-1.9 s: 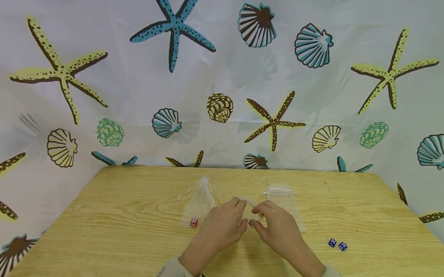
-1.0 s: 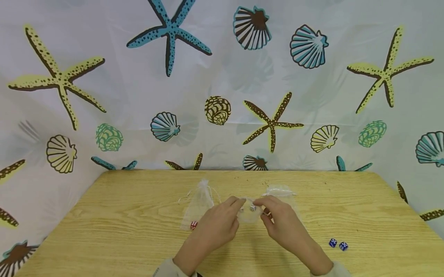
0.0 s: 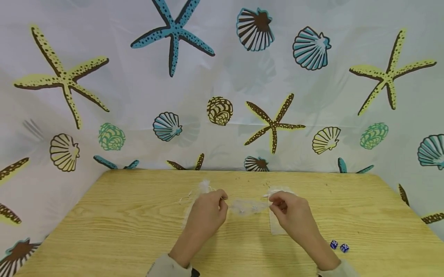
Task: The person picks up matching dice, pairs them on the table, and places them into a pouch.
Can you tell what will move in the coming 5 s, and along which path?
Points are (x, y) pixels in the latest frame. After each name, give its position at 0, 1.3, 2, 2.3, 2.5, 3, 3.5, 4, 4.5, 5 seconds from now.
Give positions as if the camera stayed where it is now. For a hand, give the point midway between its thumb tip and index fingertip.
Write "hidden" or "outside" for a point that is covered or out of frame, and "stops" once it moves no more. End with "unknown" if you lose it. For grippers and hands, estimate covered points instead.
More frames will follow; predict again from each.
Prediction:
sheer drawstring pouch with white dice: (247, 208) (246, 215) (240, 213) (240, 210) (240, 210) (240, 209) (240, 210) (236, 202) stops
left hand: (214, 194) (196, 190) (194, 186) (198, 187) (200, 189) (203, 192) (208, 198) (223, 192) (240, 195) (259, 201)
right hand: (254, 198) (268, 191) (257, 180) (252, 179) (249, 183) (245, 190) (246, 195) (265, 201) (288, 210) (311, 227)

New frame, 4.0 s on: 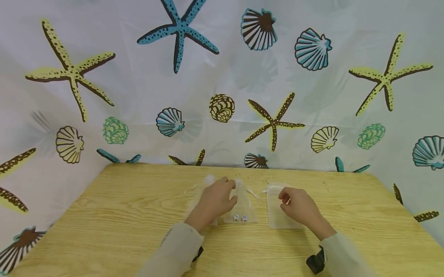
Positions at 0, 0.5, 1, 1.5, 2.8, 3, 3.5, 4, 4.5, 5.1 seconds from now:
blue die: (339, 243) (339, 243) (339, 243) hidden (323, 237) (310, 238) (272, 251) (258, 260) stops
left hand: (224, 187) (240, 190) (258, 196) (261, 209) (256, 216) (257, 216) (258, 215) (257, 216) stops
right hand: (264, 196) (286, 206) (308, 222) (311, 229) (299, 230) (286, 232) (254, 245) (239, 254) (249, 250) (284, 234)

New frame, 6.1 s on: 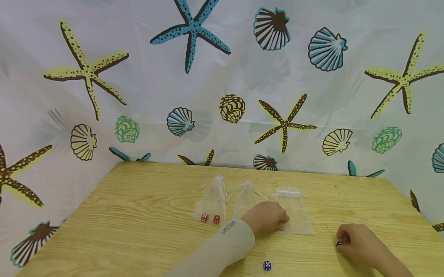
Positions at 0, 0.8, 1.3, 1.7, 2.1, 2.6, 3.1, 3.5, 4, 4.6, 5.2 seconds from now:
sheer white drawstring pouch: (294, 212) (294, 212) (294, 212) (294, 212) (294, 212) (295, 214) (291, 206) (289, 195) (274, 201) (259, 204) (258, 205)
blue die: (340, 244) (311, 243) (281, 256) (276, 262) stops
left hand: (263, 218) (264, 219) (267, 218) (263, 217) (263, 218) (266, 215) (268, 211) (268, 203) (249, 202) (236, 209) (236, 210)
right hand: (313, 233) (287, 236) (262, 247) (257, 253) (259, 254) (263, 248) (268, 234) (270, 212) (270, 193) (254, 184) (253, 188)

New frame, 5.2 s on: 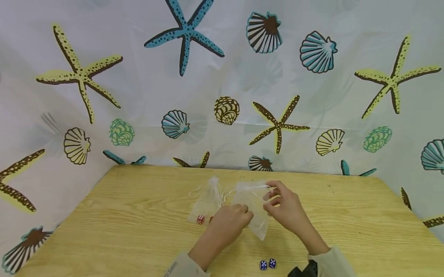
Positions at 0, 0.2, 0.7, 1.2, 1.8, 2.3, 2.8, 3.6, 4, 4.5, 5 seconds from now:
left hand: (231, 211) (234, 210) (225, 184) (226, 187) (229, 189) (233, 193) (234, 193) (237, 196) (238, 197) (236, 196) (234, 196)
right hand: (248, 189) (251, 188) (252, 186) (247, 189) (252, 186) (255, 186) (253, 189) (246, 192) (247, 194) (245, 199) (247, 202)

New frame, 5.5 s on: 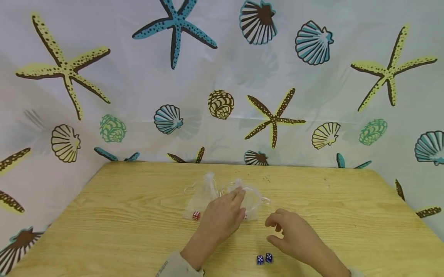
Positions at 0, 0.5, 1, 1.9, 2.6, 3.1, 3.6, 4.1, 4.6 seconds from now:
blue die: (268, 258) (269, 258) (269, 256) (260, 213) (254, 207) (251, 200) (249, 194) stops
right hand: (251, 224) (252, 244) (254, 246) (244, 207) (240, 201) (241, 201) (242, 201) (240, 225) (239, 245)

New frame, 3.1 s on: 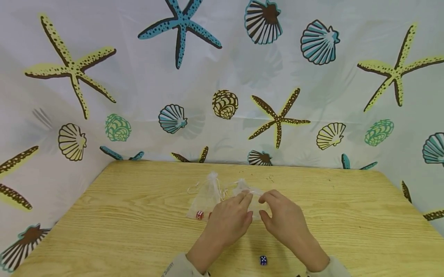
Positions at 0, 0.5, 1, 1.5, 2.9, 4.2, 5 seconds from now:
blue die: (263, 260) (263, 260) (263, 260) (263, 258) (262, 219) (250, 209) (251, 199)
right hand: (245, 201) (246, 201) (244, 225) (242, 245) (245, 213) (241, 204) (252, 192)

